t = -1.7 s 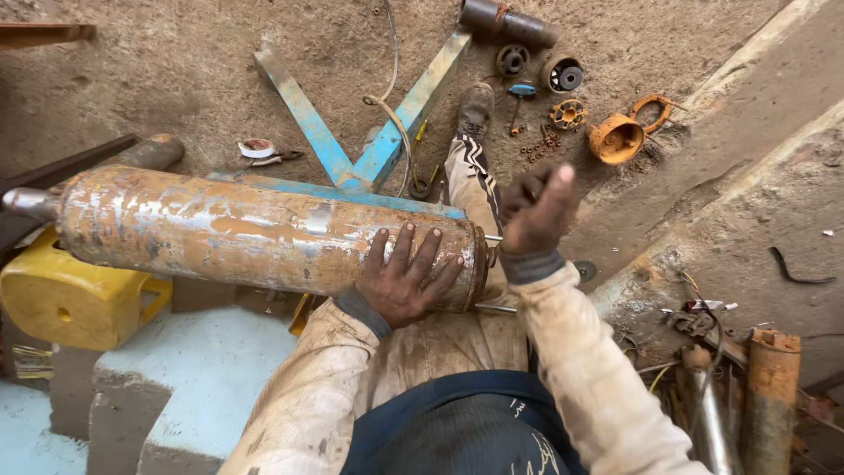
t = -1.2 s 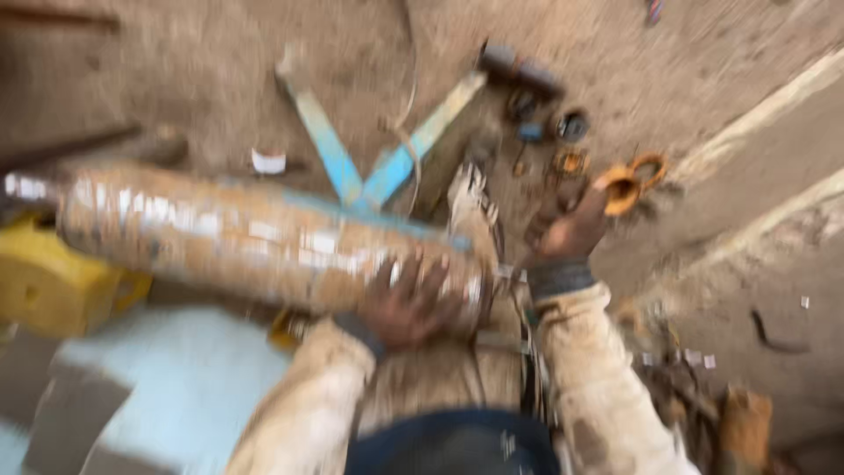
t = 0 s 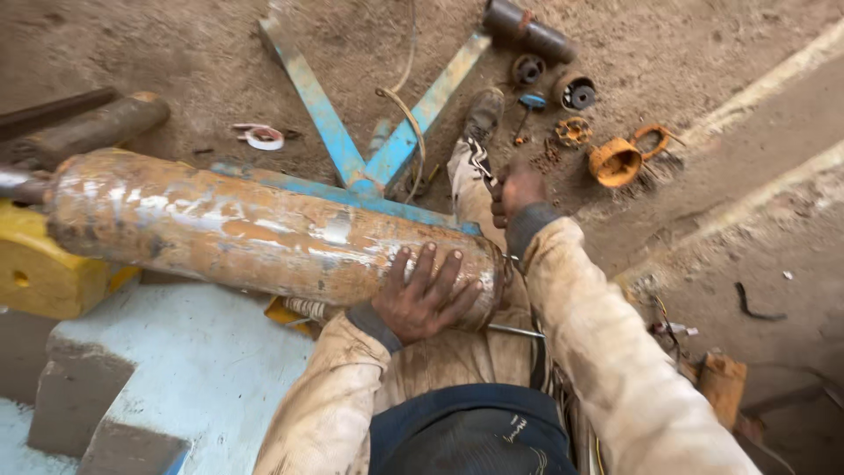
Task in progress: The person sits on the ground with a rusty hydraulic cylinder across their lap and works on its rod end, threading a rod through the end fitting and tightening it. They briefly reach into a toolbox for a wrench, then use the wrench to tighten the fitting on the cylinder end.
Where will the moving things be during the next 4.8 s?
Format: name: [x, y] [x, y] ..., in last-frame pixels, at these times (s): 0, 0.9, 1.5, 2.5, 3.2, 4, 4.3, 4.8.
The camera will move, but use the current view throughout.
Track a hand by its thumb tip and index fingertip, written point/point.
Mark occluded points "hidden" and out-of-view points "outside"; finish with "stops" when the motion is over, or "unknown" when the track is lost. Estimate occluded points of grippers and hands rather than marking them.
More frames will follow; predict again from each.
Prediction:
left hand: [463, 306]/[480, 279] [460, 300]/[478, 276] [457, 295]/[475, 270] [456, 298]/[474, 272] [453, 297]/[473, 270] [506, 301]/[515, 264] [517, 293]/[520, 255] [532, 291]/[541, 260]
right hand: [526, 140]/[505, 165] [503, 117]/[491, 151] [634, 221]/[588, 242] [599, 111]/[552, 154] [568, 381]/[537, 373] [588, 399]/[564, 397] [548, 413]/[523, 418] [545, 410]/[520, 412]

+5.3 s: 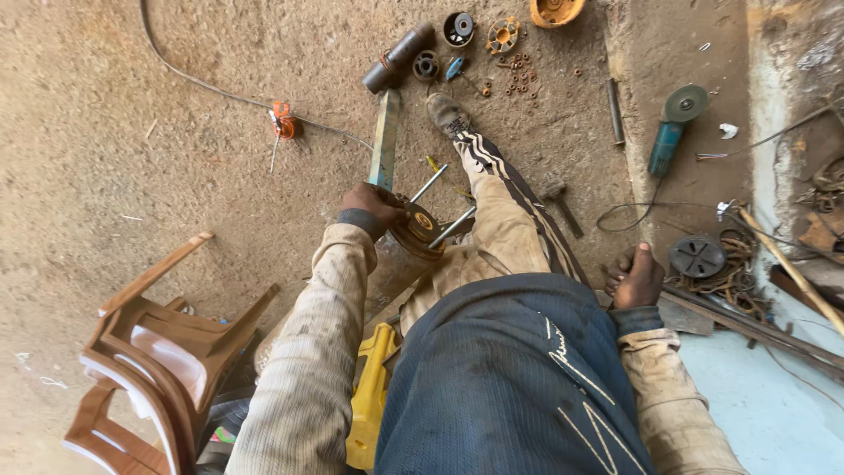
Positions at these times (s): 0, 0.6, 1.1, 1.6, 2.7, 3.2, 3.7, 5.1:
left hand: [418, 207]/[404, 202] [426, 209]/[422, 198] [423, 210]/[412, 199] [423, 214]/[409, 203] [425, 210]/[422, 202] [423, 199]/[411, 173] [428, 211]/[409, 202] [422, 201]/[409, 192]
right hand: [646, 232]/[626, 257] [640, 245]/[617, 267] [633, 250]/[611, 279] [628, 255]/[606, 282] [626, 250]/[601, 277] [615, 248]/[590, 275] [619, 245]/[594, 270] [614, 235]/[591, 263]

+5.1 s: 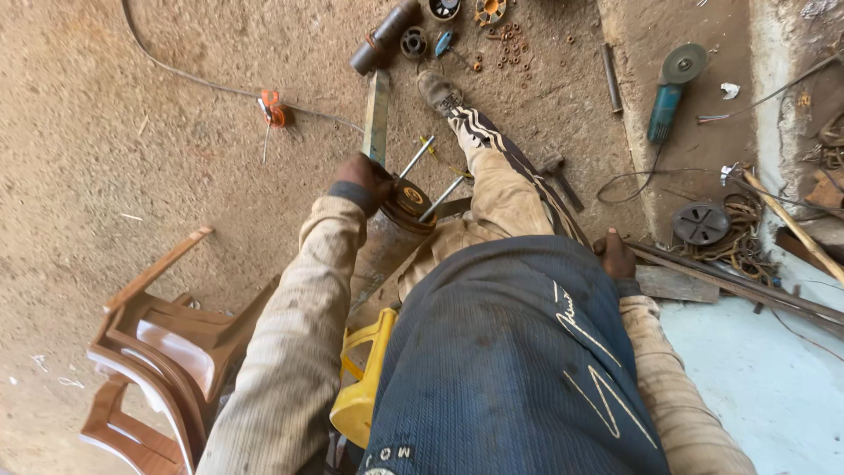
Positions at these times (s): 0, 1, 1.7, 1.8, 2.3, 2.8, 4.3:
left hand: [412, 176]/[400, 168] [419, 170]/[398, 162] [382, 117]/[391, 118] [374, 139]/[392, 131] [405, 194]/[394, 179] [477, 166]/[480, 148] [390, 196]/[386, 190]
right hand: [608, 199]/[586, 229] [608, 204]/[585, 232] [620, 207]/[593, 225] [614, 204]/[588, 229] [614, 185]/[587, 218] [587, 191]/[580, 200] [571, 212]/[567, 210]

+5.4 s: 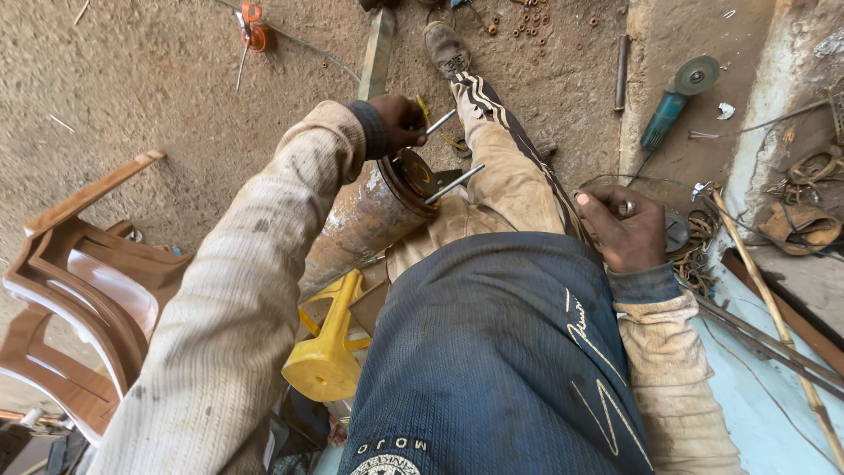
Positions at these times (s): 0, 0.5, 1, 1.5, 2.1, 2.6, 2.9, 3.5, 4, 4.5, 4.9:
metal combination wrench: [625, 208] [547, 270] [505, 282] [490, 214] [282, 182] [290, 173] [287, 167] [282, 167] [273, 170] [280, 168] [283, 165]
left hand: [451, 137]/[443, 134] [446, 173]/[464, 184] [436, 222]/[444, 233] [500, 247]/[495, 257] [288, 172]/[302, 204] [296, 169]/[313, 198] [297, 169]/[312, 196] [292, 169]/[309, 193] [283, 168]/[301, 197] [285, 165]/[305, 193] [291, 165]/[311, 192]
right hand: [582, 196]/[581, 195] [485, 232]/[483, 209] [452, 273]/[458, 258] [480, 110]/[488, 95] [396, 157]/[384, 149] [396, 146]/[388, 130] [394, 142]/[388, 132] [370, 111]/[400, 128] [356, 126]/[387, 131] [442, 142]/[390, 112] [465, 141]/[410, 115]

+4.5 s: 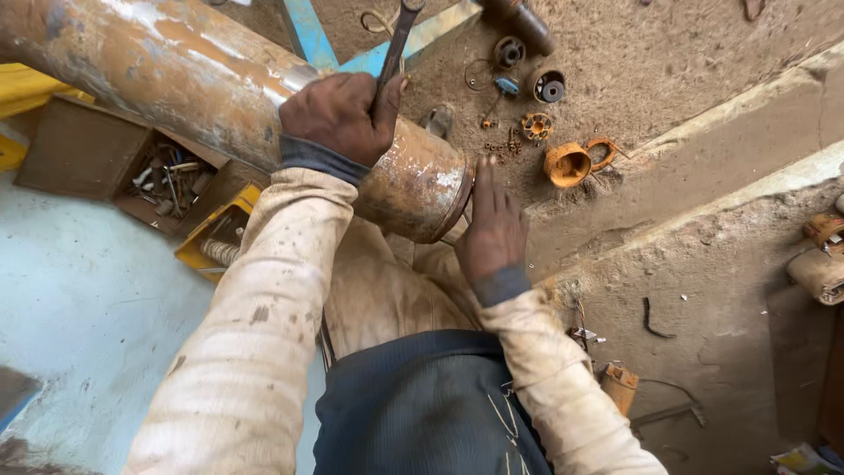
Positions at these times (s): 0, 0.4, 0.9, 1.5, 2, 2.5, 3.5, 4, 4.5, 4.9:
metal combination wrench: [394, 55] [396, 55] [396, 54] [396, 54] [395, 54] [391, 60] [379, 64] [376, 62] [376, 64] [366, 58]
left hand: [406, 67]/[369, 100] [406, 73]/[370, 104] [406, 76]/[369, 109] [407, 74]/[371, 103] [402, 80]/[364, 108] [403, 77]/[364, 107] [387, 88]/[352, 120] [381, 88]/[350, 117] [385, 92]/[353, 120] [376, 87]/[342, 118]
right hand: [475, 220]/[487, 159] [484, 238]/[489, 178] [474, 182]/[478, 183] [491, 158]/[481, 192] [485, 168]/[476, 191] [499, 132]/[489, 165] [475, 236]/[477, 172] [472, 235]/[466, 181] [463, 204]/[469, 191] [457, 203]/[462, 198]

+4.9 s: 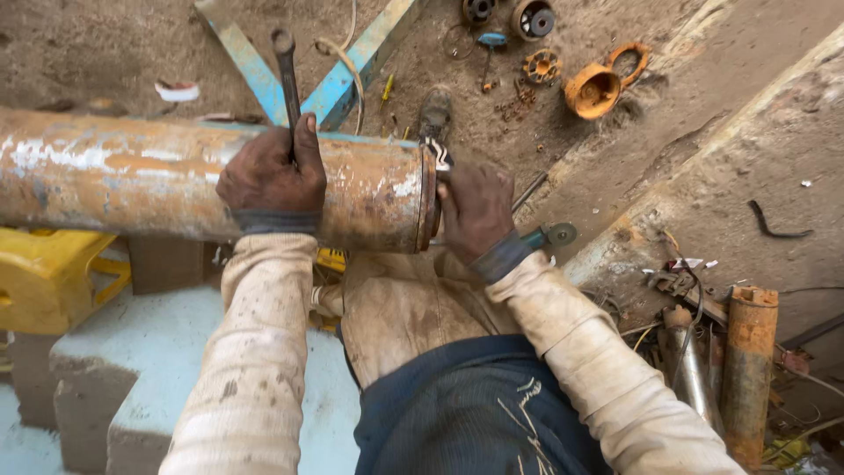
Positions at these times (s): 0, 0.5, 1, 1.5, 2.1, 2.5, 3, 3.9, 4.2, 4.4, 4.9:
metal combination wrench: [290, 95] [285, 88] [500, 201] [476, 184] [454, 134] [489, 139] [487, 163] [468, 125] [479, 77] [499, 109] [505, 190]
left hand: [311, 118]/[296, 158] [304, 110]/[291, 153] [449, 210]/[433, 211] [336, 129]/[319, 156] [334, 128]/[319, 159] [331, 128]/[318, 161] [331, 127]/[316, 162] [332, 131]/[318, 163] [329, 133]/[320, 155] [330, 131]/[314, 165] [328, 134]/[316, 166]
right hand: [446, 190]/[450, 182] [442, 190]/[440, 175] [535, 165]/[507, 187] [474, 189]/[472, 189] [442, 72]/[435, 97] [474, 140]/[467, 136] [463, 157]/[465, 156] [449, 101]/[445, 107] [461, 25]/[463, 34] [488, 94]/[481, 94] [519, 167]/[495, 173]

